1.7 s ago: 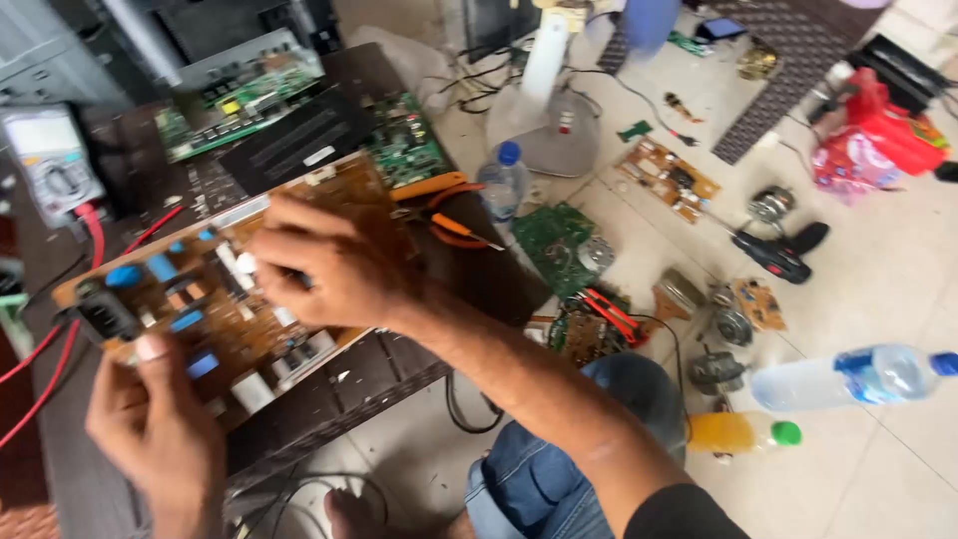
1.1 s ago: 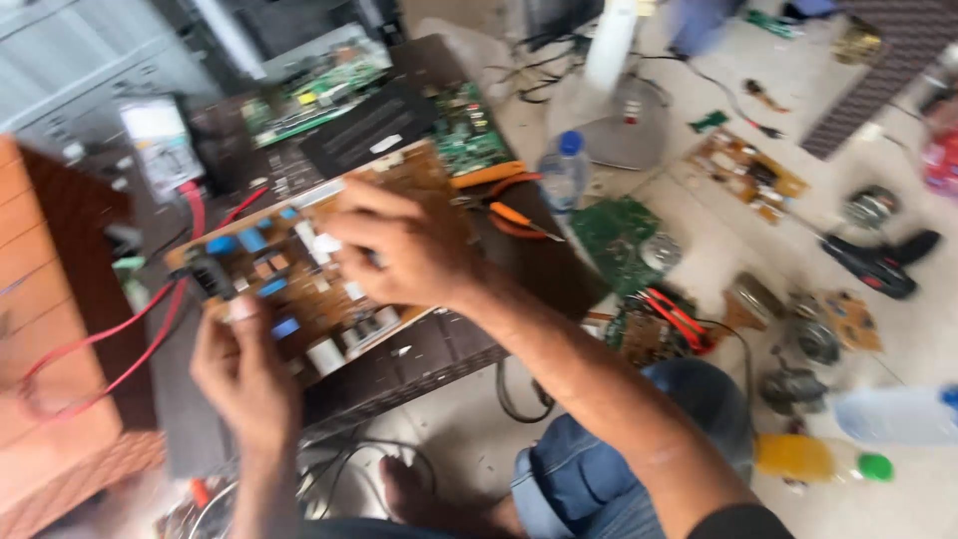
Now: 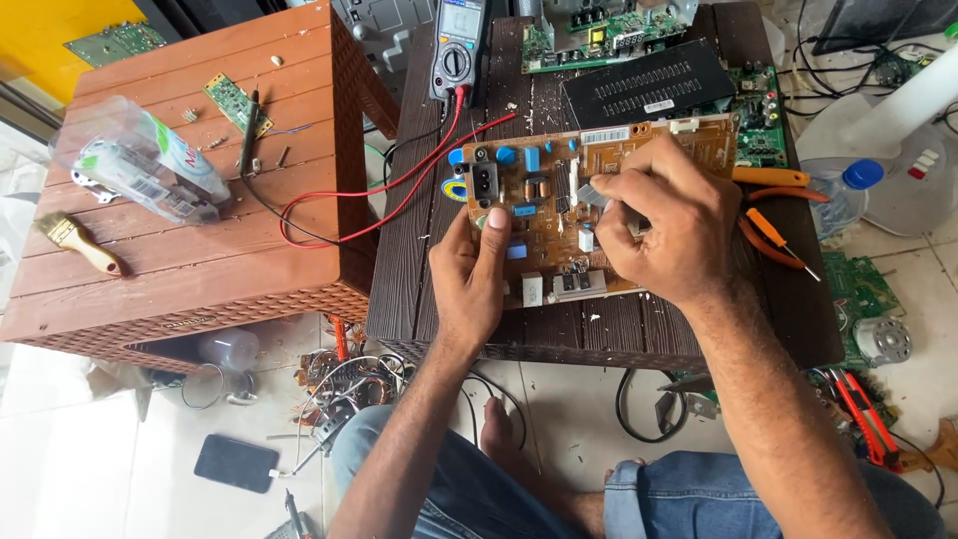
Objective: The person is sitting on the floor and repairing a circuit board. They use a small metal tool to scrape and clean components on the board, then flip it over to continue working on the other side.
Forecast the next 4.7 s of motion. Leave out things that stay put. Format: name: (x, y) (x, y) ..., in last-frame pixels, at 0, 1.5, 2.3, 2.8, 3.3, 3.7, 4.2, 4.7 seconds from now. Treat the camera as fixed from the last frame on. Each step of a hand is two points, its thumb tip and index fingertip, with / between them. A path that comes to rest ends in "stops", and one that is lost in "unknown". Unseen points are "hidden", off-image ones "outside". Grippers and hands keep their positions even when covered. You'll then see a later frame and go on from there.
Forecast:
brown power supply circuit board: (602, 211) (589, 209) (579, 199) stops
small metal scraping tool: (591, 193) (576, 133) (578, 153) (576, 159) (574, 162) (576, 167) (574, 170) (570, 184)
right hand: (617, 197)/(603, 199) (601, 135)/(592, 129) (604, 151)/(595, 137) (603, 156)/(594, 144) (601, 162)/(589, 149) (598, 164)/(589, 154) (595, 167)/(588, 159) (593, 180)/(583, 168)

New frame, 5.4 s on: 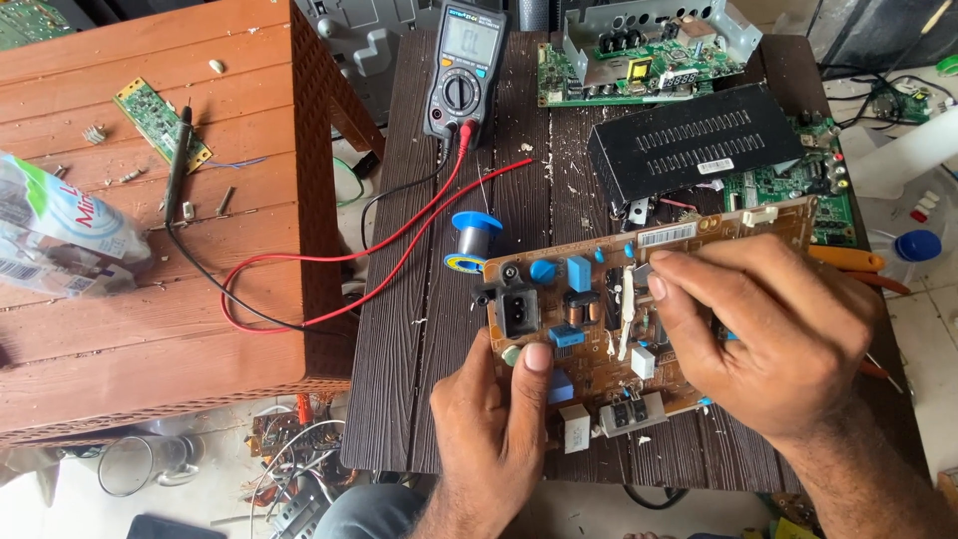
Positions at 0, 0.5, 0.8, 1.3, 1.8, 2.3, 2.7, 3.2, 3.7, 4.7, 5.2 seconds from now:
small metal scraping tool: (642, 273) (636, 303) (653, 269) (650, 269) (642, 277) (650, 282) (653, 284) (649, 287) (644, 295) (641, 306) (640, 306)
left hand: (538, 350)/(541, 361) (539, 351)/(540, 368) (540, 352)/(540, 367) (540, 352)/(544, 356) (537, 351)/(542, 349) (539, 354)/(543, 357) (540, 352)/(543, 350) (538, 352)/(542, 354) (539, 352)/(544, 350) (540, 347)/(543, 349) (526, 344)/(530, 341)
right hand: (671, 265)/(667, 261) (658, 299)/(655, 290) (676, 264)/(688, 259) (673, 268)/(681, 261) (659, 277)/(669, 271) (668, 284)/(673, 272) (674, 287)/(672, 273) (668, 291)/(669, 277) (668, 294)/(666, 297) (663, 300)/(668, 313) (658, 297)/(659, 312)

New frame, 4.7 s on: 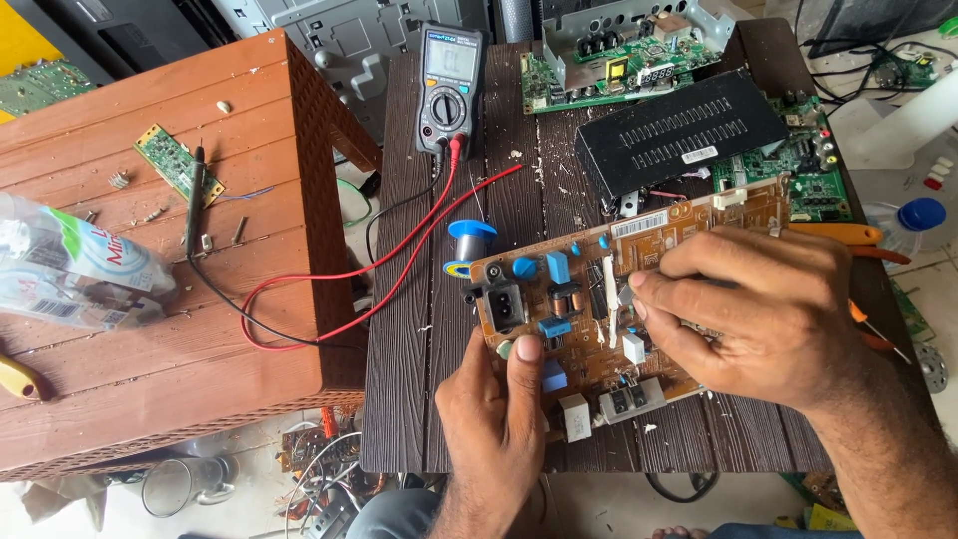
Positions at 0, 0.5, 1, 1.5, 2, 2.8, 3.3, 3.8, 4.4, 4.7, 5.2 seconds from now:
brown power supply circuit board: (638, 308) (623, 314) (619, 310) (623, 311) (619, 322) (639, 323) stops
small metal scraping tool: (626, 295) (621, 295) (622, 296) (620, 290) (620, 311) (633, 259) (626, 259) (626, 263) (626, 271) (627, 277) (628, 287)
left hand: (531, 342)/(535, 344) (519, 340)/(525, 337) (525, 322)/(528, 311) (529, 312)/(532, 348) (525, 325)/(533, 327) (536, 342)/(533, 362) stops
right hand: (648, 287)/(651, 300) (638, 285)/(640, 300) (631, 289)/(638, 290) (627, 283)/(633, 284) (630, 302)/(634, 308) (654, 254)/(652, 250) (647, 254)/(645, 250) (645, 263)/(647, 256) (645, 274)/(647, 266) (645, 281)/(647, 273) (647, 291)/(644, 279)

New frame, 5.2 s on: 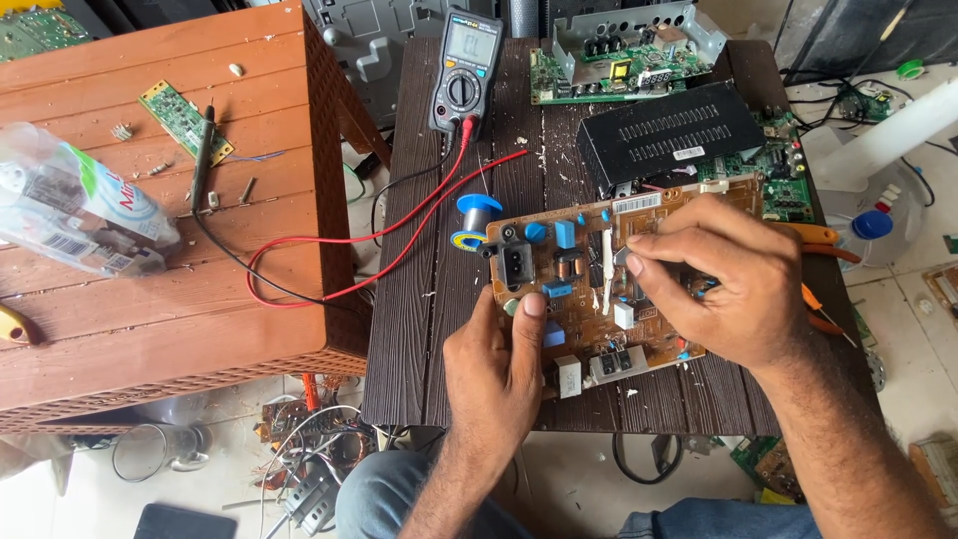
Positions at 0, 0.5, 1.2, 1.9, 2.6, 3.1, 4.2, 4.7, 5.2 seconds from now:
small metal scraping tool: (621, 255) (620, 262) (628, 273) (628, 233) (621, 240) (620, 255) (619, 254) (630, 245) (628, 253)
right hand: (638, 260)/(637, 247) (637, 266)/(634, 254) (648, 278)/(646, 263) (647, 240)/(654, 223) (635, 250)/(640, 236) (639, 256)/(645, 246) (631, 254)/(649, 251) (640, 253)/(656, 243) (642, 251)/(656, 249)

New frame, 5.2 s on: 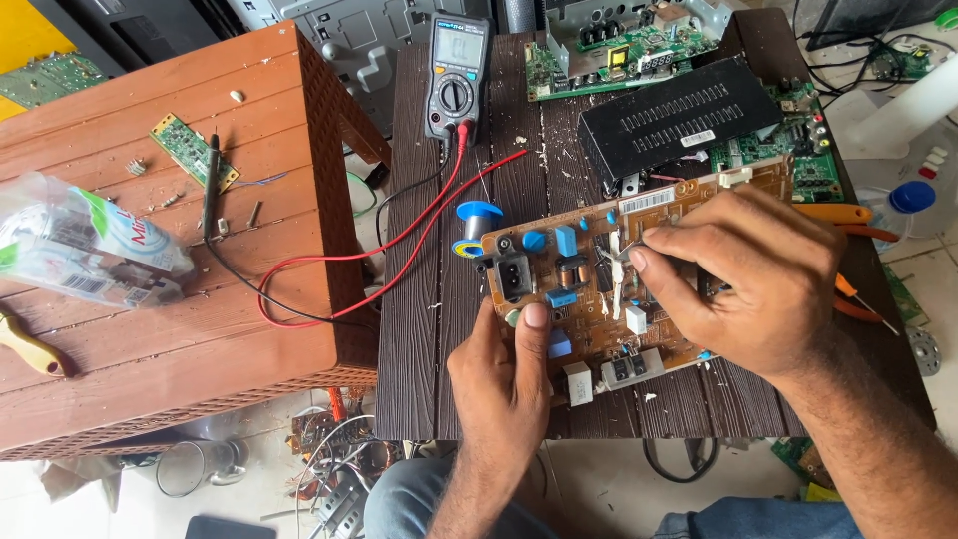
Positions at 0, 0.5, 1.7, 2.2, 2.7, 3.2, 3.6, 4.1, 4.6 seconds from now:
right hand: (645, 246)/(658, 243) (644, 251)/(657, 248) (638, 275)/(650, 267) (641, 269)/(655, 264) (637, 267)/(653, 266) (638, 274)/(644, 266) (634, 274)/(645, 265) (624, 257)/(642, 246) (641, 242)/(656, 234)

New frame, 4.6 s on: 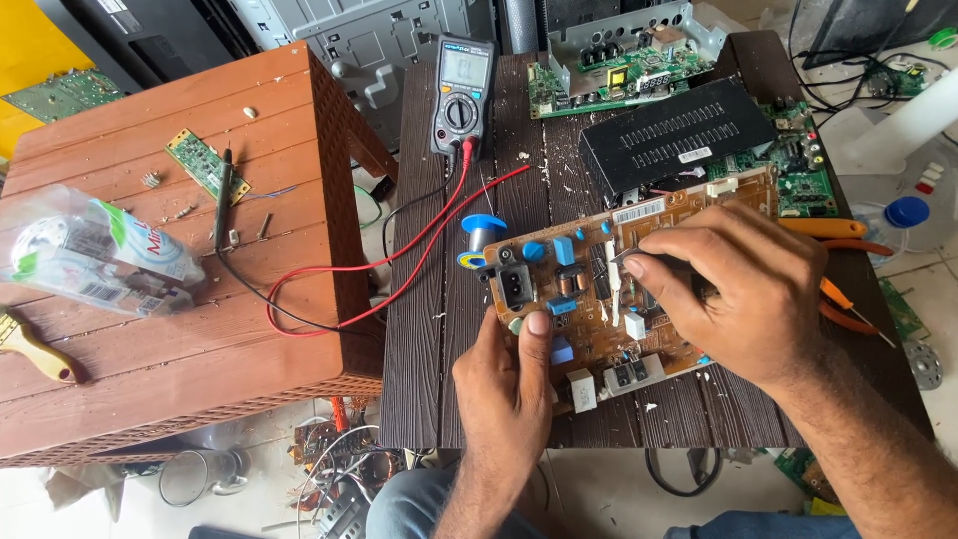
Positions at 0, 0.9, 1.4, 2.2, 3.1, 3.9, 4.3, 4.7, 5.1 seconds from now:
small metal scraping tool: (626, 253) (626, 269) (624, 270) (608, 274) (627, 259) (630, 255) (627, 258) (624, 265) (620, 280)
right hand: (640, 255)/(655, 248) (638, 271)/(652, 270) (637, 273)/(653, 269) (624, 273)/(635, 267) (641, 261)/(651, 253) (646, 253)/(660, 248) (641, 253)/(656, 254) (636, 267)/(651, 264) (632, 283)/(647, 274)

